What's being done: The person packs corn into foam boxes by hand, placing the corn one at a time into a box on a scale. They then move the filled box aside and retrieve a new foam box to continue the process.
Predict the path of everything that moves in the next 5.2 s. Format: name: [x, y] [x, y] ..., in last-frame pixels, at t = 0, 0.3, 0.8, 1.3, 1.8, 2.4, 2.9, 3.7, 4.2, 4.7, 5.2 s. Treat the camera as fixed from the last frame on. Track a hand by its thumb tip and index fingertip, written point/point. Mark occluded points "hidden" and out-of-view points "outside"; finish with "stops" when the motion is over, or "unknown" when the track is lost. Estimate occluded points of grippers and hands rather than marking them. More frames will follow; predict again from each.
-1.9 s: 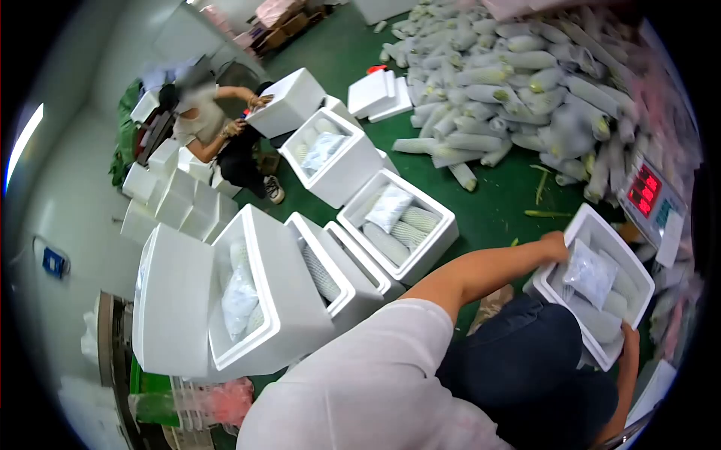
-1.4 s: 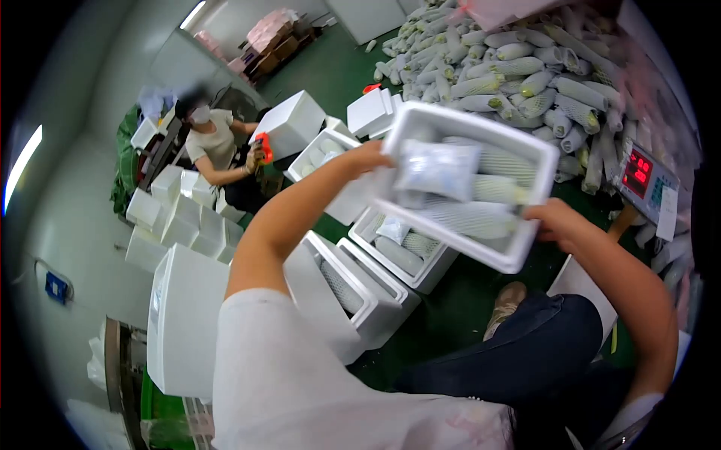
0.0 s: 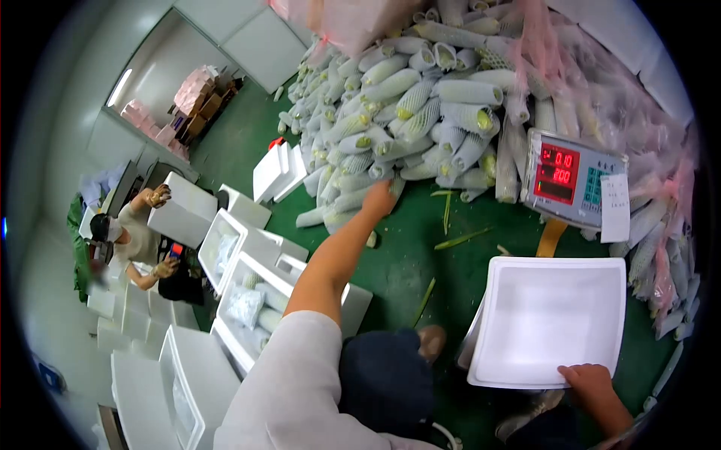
white foam box: [549, 322] [532, 309] stops
corn in white foam net: [467, 118] [478, 118] [554, 255] [508, 321] stops
corn in white foam net: [467, 92] [467, 92] [467, 92] [450, 145] [523, 288] [512, 301] stops
corn in white foam net: hidden hidden hidden hidden [458, 124] [458, 130] [500, 214] [517, 278] [530, 271] [518, 281] [519, 276]
corn in white foam net: hidden hidden hidden hidden hidden hidden hidden [474, 189] [474, 223] [492, 227] [575, 309]
left hand: [391, 193]/[390, 182] [469, 129]/[473, 107] [523, 245]/[545, 191] [457, 162]/[447, 140] [460, 136]/[450, 121] [459, 163]/[446, 132] [482, 277]/[489, 268] [472, 190]/[482, 202] [474, 257]/[477, 231] [490, 271]/[476, 230] [482, 197]/[483, 188]
right hand: [566, 395]/[562, 372] [553, 330]/[549, 288] [538, 277]/[558, 213] [514, 324]/[508, 293] [534, 318]/[526, 272] [537, 311]/[541, 282] [550, 304]/[578, 247] [530, 305]/[530, 270] [550, 284]/[542, 260] [527, 282]/[525, 273] [553, 333]/[562, 281]

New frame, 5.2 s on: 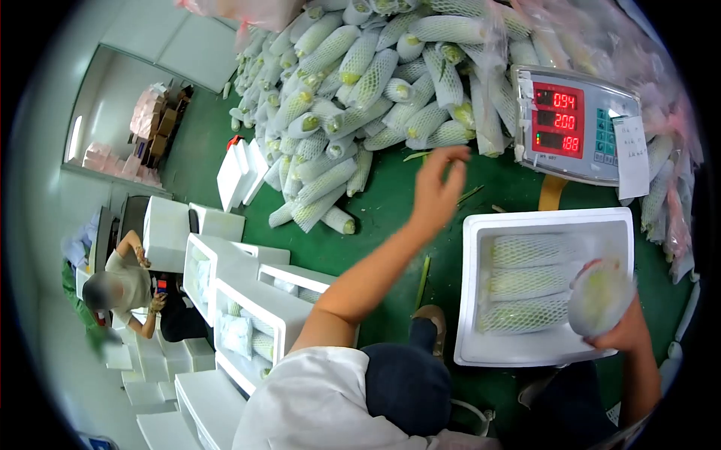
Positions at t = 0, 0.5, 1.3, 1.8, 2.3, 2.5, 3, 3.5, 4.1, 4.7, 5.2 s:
corn in white foam net: [600, 298] [512, 317] [531, 319] [547, 286] [554, 264] [561, 263] [561, 263] [561, 263] [561, 263] [561, 263] [564, 282]
corn in white foam net: hidden [451, 82] [624, 317] [586, 289] [583, 295] [582, 298] [577, 306] hidden hidden hidden hidden
corn in white foam net: hidden hidden [458, 196] [458, 196] [458, 196] [448, 202] [380, 207] stops
corn in white foam net: hidden hidden hidden hidden hidden hidden hidden [438, 153] [547, 300] [554, 331] [554, 331]
corn in white foam net: hidden hidden hidden hidden hidden hidden hidden hidden [474, 73] [465, 99] [591, 236]
left hand: [465, 167]/[464, 153] [453, 73]/[446, 79] [537, 319]/[548, 276] [535, 317]/[541, 261] [456, 197]/[466, 179] [447, 211]/[446, 189] [442, 161]/[441, 164] [438, 158]/[473, 155] [475, 170]/[474, 152] [484, 141]/[444, 103] [552, 304]/[564, 271]
right hand: [578, 348]/[586, 274] [539, 334]/[524, 300] [623, 347]/[638, 299] [584, 320]/[589, 291] [587, 281]/[573, 248] [584, 290]/[581, 247] [583, 308]/[582, 272] [594, 319]/[601, 284] [588, 319]/[584, 290] [598, 309]/[609, 271] [608, 273]/[630, 220]

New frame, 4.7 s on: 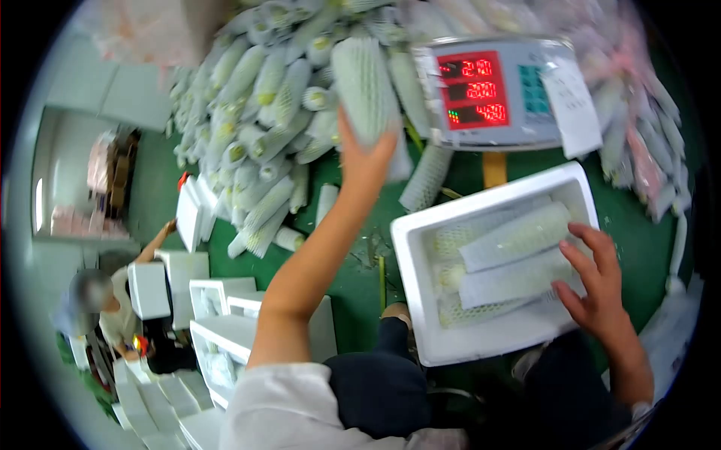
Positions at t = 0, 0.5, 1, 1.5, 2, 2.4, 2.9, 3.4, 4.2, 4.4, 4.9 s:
corn in white foam net: [515, 236] [523, 257] [517, 275] stops
corn in white foam net: [327, 207] [327, 207] [327, 207] [327, 207] [327, 207] [327, 207] [339, 231] [349, 220] [341, 221] [339, 219] [486, 314]
corn in white foam net: [367, 96] [535, 209] [504, 233] [516, 228] stops
corn in white foam net: [427, 177] [427, 177] [442, 169] [377, 204] [490, 311] [518, 312] [362, 180] [336, 178] stops
left hand: [391, 135]/[346, 105] [509, 286]/[516, 248] [442, 202]/[426, 161] [343, 234]/[400, 233] [487, 380]/[465, 305] [346, 231]/[328, 214] [341, 236]/[339, 239] [355, 266]/[360, 234] [344, 230]/[322, 219] [343, 215]/[325, 209] [417, 293]/[415, 253]
right hand: [561, 285]/[563, 245] [563, 246]/[576, 185] [546, 239]/[537, 216] [577, 265]/[571, 247] [490, 354]/[482, 325] [513, 390]/[498, 326] [349, 198]/[347, 180] [303, 247]/[315, 208] [552, 287]/[544, 263] [551, 266]/[546, 244] [475, 353]/[475, 315]

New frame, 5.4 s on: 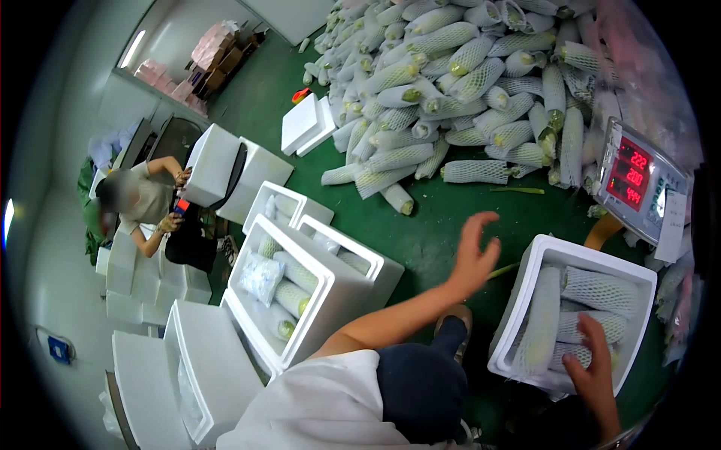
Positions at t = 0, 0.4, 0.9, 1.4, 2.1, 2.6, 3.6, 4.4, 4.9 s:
corn in white foam net: [540, 321] [540, 321] [540, 321] [540, 321] [540, 321] [535, 316] [629, 317] [441, 242] [439, 243]
corn in white foam net: hidden [431, 99] [467, 168] [461, 230] [475, 233] [469, 231] [548, 308] [548, 308] [541, 307]
left hand: [494, 243]/[494, 218] [454, 122]/[446, 96] [470, 188]/[449, 168] [444, 217]/[455, 228] [419, 218]/[421, 214] [479, 233]/[455, 221] [537, 297]/[543, 226] [453, 247]/[438, 235] [576, 149]/[568, 156]
right hand: [569, 364]/[584, 318] [596, 324]/[598, 306] [597, 319]/[597, 307] [598, 325]/[596, 313] [587, 332]/[588, 315] [532, 350]/[559, 312] [636, 342]/[617, 328] [586, 364]/[590, 335] [539, 332]/[526, 330]

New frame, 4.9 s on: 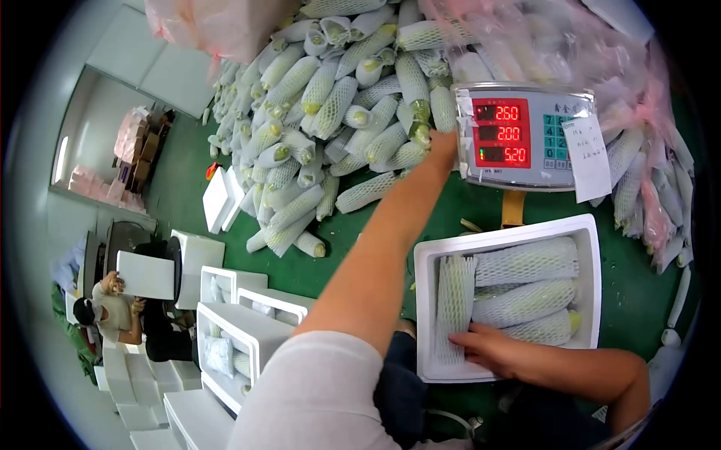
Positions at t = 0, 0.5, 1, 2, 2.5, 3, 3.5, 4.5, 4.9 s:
corn in white foam net: [454, 307] [481, 321] [372, 218] [345, 222] stops
corn in white foam net: [444, 115] [371, 237] [341, 252] stops
corn in white foam net: hidden hidden hidden [476, 64] [350, 99] [370, 268] [444, 345] stops
left hand: [455, 127]/[453, 136] [355, 243]/[377, 232] [368, 289]/[352, 269] [357, 277]/[340, 259] [358, 271]/[324, 245] [292, 318]/[306, 273] [279, 402]/[325, 407] [361, 420]/[360, 385] [468, 270]/[469, 230]
right hand: [451, 337]/[448, 333] [496, 374]/[489, 335] [342, 224]/[350, 228] [508, 96]/[495, 99] [325, 144]/[331, 110] [322, 355]/[334, 313] [475, 361]/[508, 322] [588, 230]/[576, 227] [556, 221]/[543, 224]

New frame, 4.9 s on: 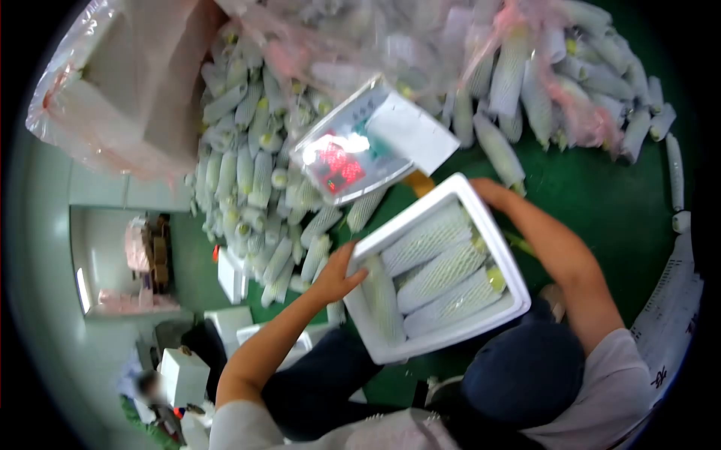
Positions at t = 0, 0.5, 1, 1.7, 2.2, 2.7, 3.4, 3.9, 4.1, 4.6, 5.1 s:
white foam box: [434, 270] [432, 302] stops
corn in white foam net: [442, 276] [442, 276] [442, 276] [442, 276] [442, 276] [442, 276] [442, 276] [442, 276] [442, 276] [442, 276] [435, 304]
corn in white foam net: [331, 293] [331, 293] [331, 293] [331, 293] [335, 284] [306, 254] [431, 274] stops
corn in white foam net: [453, 304] [453, 304] [453, 304] [453, 304] [453, 304] [453, 304] [453, 304] [453, 304] [453, 304] [470, 325] [460, 336]
corn in white foam net: [426, 238] [438, 268] [424, 285] [576, 215] [561, 176] stops
left hand: [363, 269]/[353, 239] [411, 313]/[422, 283] [398, 332]/[404, 281] [373, 314]/[378, 291] [348, 293]/[333, 291] [318, 261]/[292, 252] [361, 379]/[370, 357] outside/[349, 446] [354, 434]/[365, 427] [446, 357]/[444, 327] [439, 357]/[443, 332]
right hand: [458, 184]/[452, 191] [486, 215]/[478, 219] [548, 264]/[546, 248] [572, 238]/[588, 223] [549, 258]/[546, 239] [561, 255]/[559, 240] unknown

